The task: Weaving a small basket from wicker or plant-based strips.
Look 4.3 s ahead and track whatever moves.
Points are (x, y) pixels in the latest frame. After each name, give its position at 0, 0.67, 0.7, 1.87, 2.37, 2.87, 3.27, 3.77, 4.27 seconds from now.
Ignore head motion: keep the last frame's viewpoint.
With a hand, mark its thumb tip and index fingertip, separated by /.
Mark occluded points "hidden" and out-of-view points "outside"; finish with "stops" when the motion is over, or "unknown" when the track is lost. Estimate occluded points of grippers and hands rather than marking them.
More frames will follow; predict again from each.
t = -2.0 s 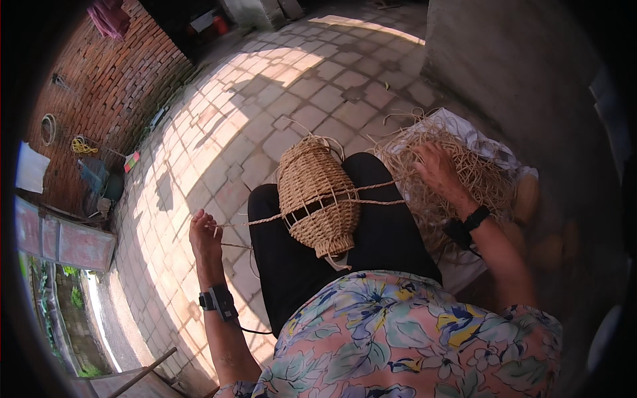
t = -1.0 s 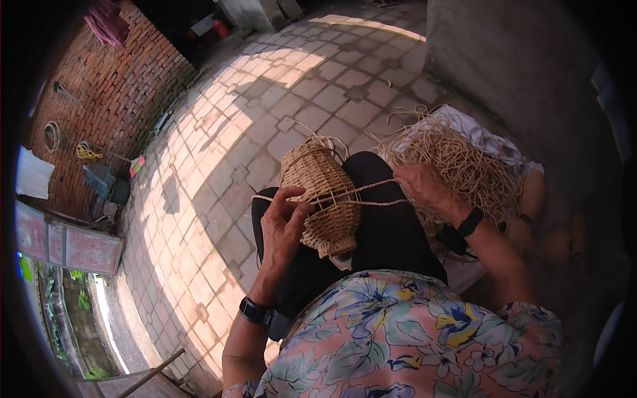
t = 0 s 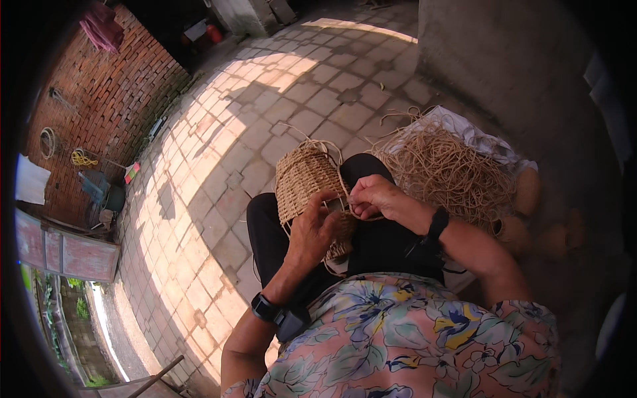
partly woven vase-shaped basket: (313, 197) (322, 207) (322, 206) (321, 207) (324, 208) (314, 216) (318, 213) stops
twisted straw weaving cord: (352, 205) (341, 203) (341, 202) (340, 198) (335, 205) (368, 206) (370, 197) (380, 209) (364, 208)
left hand: (334, 216)/(332, 196) (298, 224)/(296, 215) (296, 224)/(294, 215) (286, 225)/(291, 221) (281, 223)/(282, 221) (287, 224)/(283, 219) (283, 225)/(278, 221) (283, 228)/(278, 223) (274, 218)/(265, 210)
right hand: (347, 196)/(351, 199) (345, 190)/(351, 193) (346, 186)/(351, 187) (350, 204)/(356, 203) (355, 200)/(363, 206) (449, 168)/(451, 160) (445, 187)/(451, 194) (410, 189)/(407, 180) (379, 203)/(386, 209)

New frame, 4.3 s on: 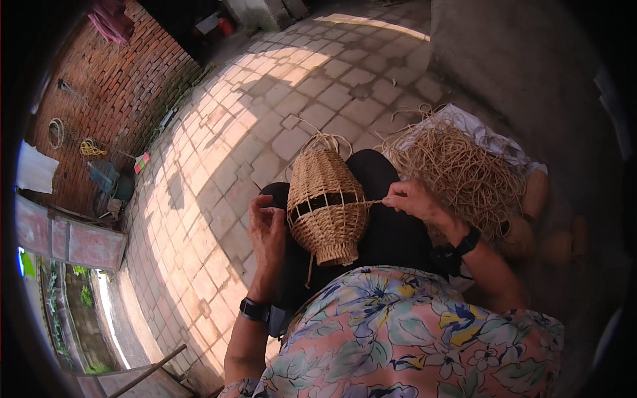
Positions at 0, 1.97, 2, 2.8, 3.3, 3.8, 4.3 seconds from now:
twisted straw weaving cord: (373, 202) (383, 213) (382, 212) (375, 269) (371, 295) (390, 252) (374, 53)
left hand: (282, 207)/(273, 199) (333, 209)/(324, 211) (330, 209)/(321, 212) (322, 220)/(321, 227) (324, 225)/(322, 233) (328, 218)/(328, 224) (290, 147)/(286, 127)
right hand: (388, 197)/(395, 204) (417, 212)/(421, 211) (431, 203)/(436, 202) (487, 202)/(490, 205) (427, 194)/(427, 196) (440, 165)/(439, 172) (420, 43)/(415, 52)

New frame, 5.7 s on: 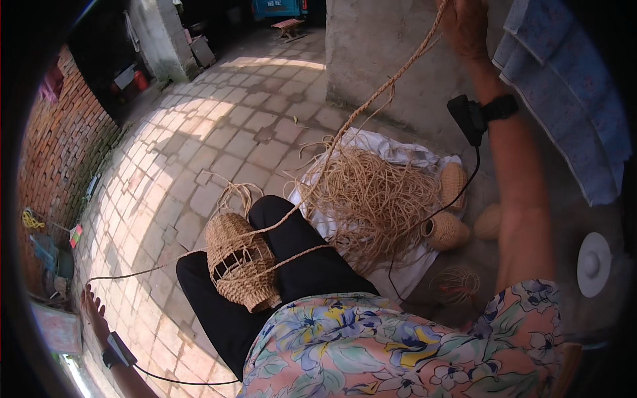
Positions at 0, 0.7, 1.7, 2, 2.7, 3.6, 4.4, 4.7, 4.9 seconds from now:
partly woven vase-shaped basket: (242, 262) (242, 262) (242, 262) (242, 262) (235, 264) (243, 256) (232, 271) stops
twisted straw weaving cord: (335, 139) (336, 252) (252, 232) (254, 212) (288, 256) (271, 306) (289, 299) stops
left hand: (84, 299)/(84, 292) (88, 276)/(88, 277) (191, 231)/(201, 236) (191, 251)/(200, 260) (242, 252)/(242, 243) (208, 269)/(207, 266) (238, 256)/(243, 241) (243, 254)/(255, 237) (244, 251)/(255, 235)
right hand: outside (460, 92)/(460, 86) (242, 218)/(242, 222) (335, 168)/(337, 172) (273, 224)/(273, 224) (290, 304)/(293, 300) (277, 254)/(279, 252) (269, 255)/(273, 253) (268, 254)/(272, 253)

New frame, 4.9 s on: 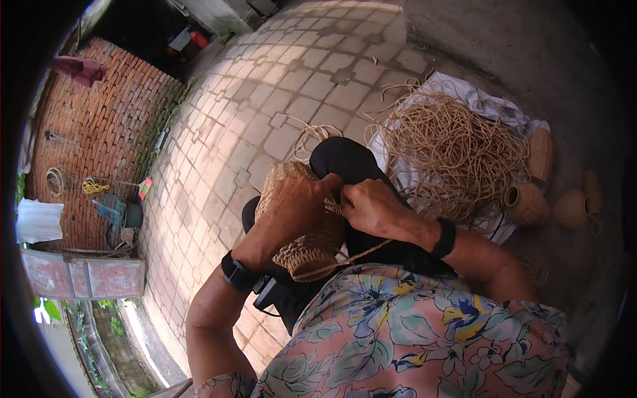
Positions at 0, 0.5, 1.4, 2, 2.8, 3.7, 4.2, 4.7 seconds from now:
partly woven vase-shaped basket: (302, 220) (298, 221) (296, 222) (285, 229) (285, 230) (270, 241) (294, 219) (296, 218)
twisted straw weaving cord: (362, 254) (368, 254) (364, 257) (348, 253) (339, 237) (254, 233) (365, 221) (335, 208)
left hand: (320, 199)/(334, 183) (290, 177)/(285, 156) (289, 203)/(301, 174) (269, 214)/(270, 208) (284, 215)/(279, 189) (269, 250)/(265, 231) (325, 219)/(319, 210) (298, 222)/(294, 209)
right hand: (347, 205)/(351, 204) (317, 187)/(315, 183) (318, 196)/(318, 190) (279, 193)/(279, 193) (303, 200)/(300, 196) (281, 217)/(271, 214) (322, 174)/(316, 159) (320, 179)/(313, 172)

